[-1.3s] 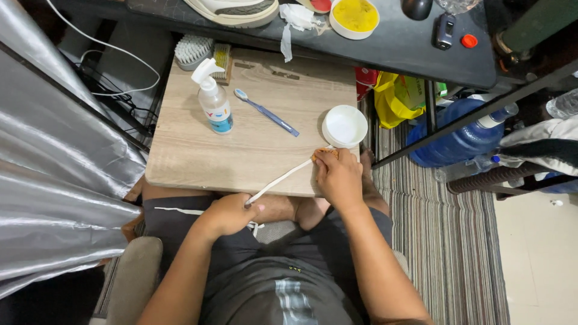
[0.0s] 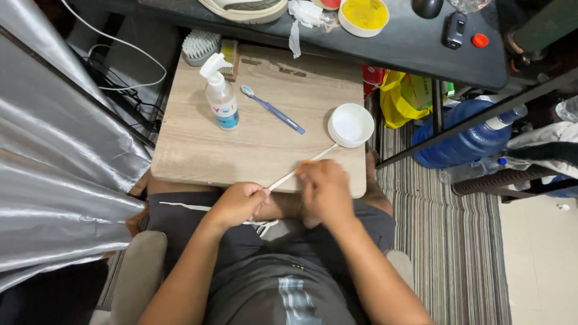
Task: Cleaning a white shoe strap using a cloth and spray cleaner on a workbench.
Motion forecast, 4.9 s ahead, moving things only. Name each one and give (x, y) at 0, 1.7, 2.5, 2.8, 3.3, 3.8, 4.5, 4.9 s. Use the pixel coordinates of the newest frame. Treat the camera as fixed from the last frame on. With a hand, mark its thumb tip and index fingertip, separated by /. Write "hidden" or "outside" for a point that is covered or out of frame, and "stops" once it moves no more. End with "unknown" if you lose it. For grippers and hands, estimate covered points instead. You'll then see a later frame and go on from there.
white flat shoelace: (269, 189) (151, 160) (226, 175) (226, 175) (226, 175) (246, 178) stops
orange cloth: (304, 167) (295, 175) (293, 175) (294, 174) (294, 175) (307, 165) (320, 154) (288, 176)
left hand: (265, 195)/(268, 205) outside (170, 217)/(148, 233) (194, 206)/(166, 224) (247, 210)/(235, 220) (284, 214)/(284, 189) (276, 212)/(277, 192) (275, 215)/(276, 193)
right hand: (302, 178)/(299, 173) (293, 186)/(289, 176) (290, 186)/(289, 181) (290, 186)/(289, 180) (291, 186)/(289, 180) (305, 175)/(301, 169) (317, 162)/(317, 158) (282, 187)/(279, 184)

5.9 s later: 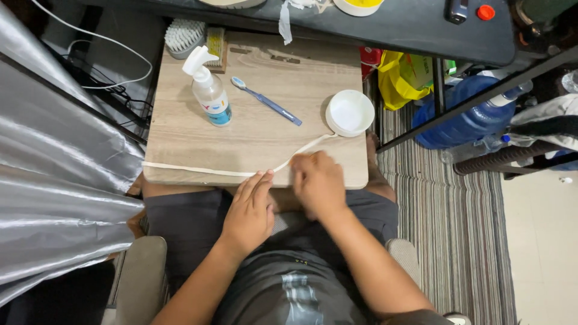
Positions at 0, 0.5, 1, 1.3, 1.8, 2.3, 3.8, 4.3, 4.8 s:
orange cloth: (299, 160) (333, 155) (301, 156) (291, 163) (317, 151) (280, 164) (353, 168) (350, 160) (325, 163)
left hand: (271, 207)/(271, 184) (276, 204)/(276, 181) (279, 203)/(280, 179) (278, 205)/(277, 184) (280, 208)/(278, 187) (270, 201)/(269, 180) (275, 204)/(279, 176) (288, 201)/(294, 178) (293, 204)/(296, 178)
right hand: (296, 169)/(295, 167) (334, 163)/(334, 156) (300, 173)/(294, 165) (290, 171)/(288, 169) (315, 160)/(313, 154) (276, 177)/(275, 170) (363, 137)/(367, 123) (343, 169)/(354, 151) (322, 169)/(321, 157)

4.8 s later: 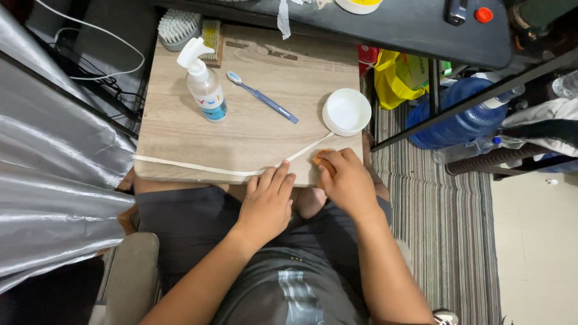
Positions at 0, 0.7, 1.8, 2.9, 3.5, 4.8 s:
orange cloth: (322, 162) (349, 148) (361, 138) hidden hidden hidden
small white bowl: (347, 112) (344, 109) (316, 85) stops
right hand: (320, 168)/(319, 156) (347, 144)/(351, 130) (355, 138)/(361, 142) (365, 117)/(367, 113) (367, 118)/(371, 123) (376, 112)/(370, 100)

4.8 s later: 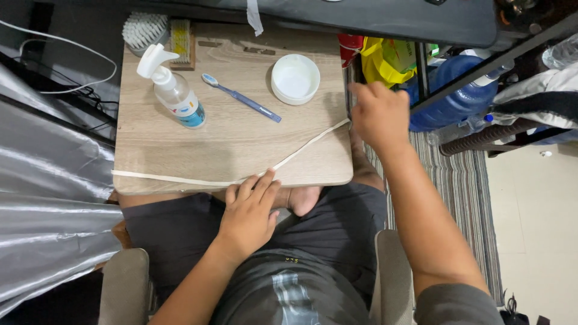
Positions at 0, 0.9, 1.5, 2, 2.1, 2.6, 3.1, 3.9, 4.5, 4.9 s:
orange cloth: hidden hidden hidden (356, 156) (343, 140) hidden hidden hidden (326, 157) (284, 168)
small white bowl: (295, 79) (323, 95) (325, 115) (326, 116) (326, 116) (326, 111) (322, 126) (322, 110) stops
right hand: (359, 102)/(352, 91) (341, 110)/(343, 115) (337, 142)/(342, 134) (340, 135)/(366, 114) (323, 140)/(351, 107) (328, 134)/(332, 132) (327, 148)/(326, 150) (335, 130)/(334, 134) (314, 159)/(327, 152) (287, 174)/(283, 161)

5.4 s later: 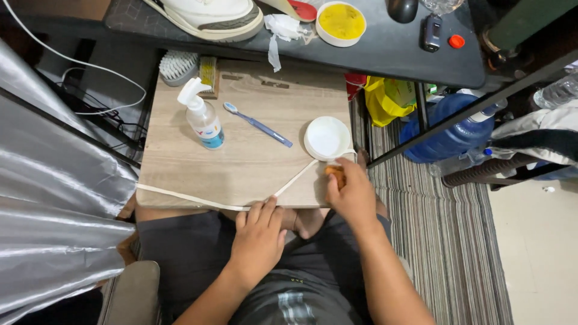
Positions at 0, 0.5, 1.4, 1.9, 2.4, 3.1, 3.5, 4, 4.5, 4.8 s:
white flat shoelace: (238, 209) (237, 211) (231, 209) (230, 208) (221, 220) (212, 228) stops
orange cloth: (335, 173) (332, 167) (302, 172) (286, 183) (329, 180) (287, 222) (299, 219) (312, 202) (316, 189) (277, 198)
left hand: (284, 233)/(282, 212) (282, 232)/(280, 210) (276, 233)/(273, 220) (274, 236)/(270, 228) (276, 234)/(272, 221) (279, 217)/(284, 205) (290, 219)/(280, 219) (317, 229)/(310, 196) (283, 204)/(273, 169) (257, 185)/(273, 187)
right hand: (334, 178)/(338, 160) (331, 171)/(333, 156) (302, 176)/(303, 173) (287, 187)/(288, 184) (331, 174)/(335, 166) (290, 216)/(293, 201) (304, 204)/(316, 203) (318, 195)/(319, 187) (330, 204)/(327, 185) (273, 250)/(265, 224)

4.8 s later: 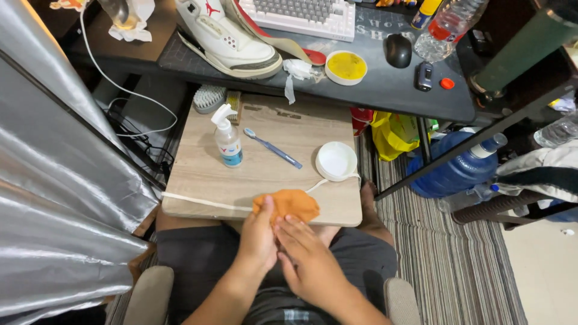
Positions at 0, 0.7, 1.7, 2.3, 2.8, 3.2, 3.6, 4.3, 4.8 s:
orange cloth: (287, 207) (287, 196) (290, 197) (312, 194) (294, 167) (287, 119) stops
left hand: (270, 196)/(284, 199) (281, 211)/(287, 185) (265, 199)/(307, 192) (327, 258)/(327, 221) (305, 233)/(300, 231) (280, 222)/(285, 217) (256, 210)/(267, 232) (262, 193)/(241, 167) (266, 230)/(264, 216)
right hand: (281, 254)/(276, 229) (319, 236)/(312, 196) (270, 256)/(268, 201) (335, 190)/(308, 187) (306, 160)/(299, 158) (275, 125)/(279, 130) (266, 136)/(266, 127) (256, 186)/(273, 141) (203, 140)/(234, 107)

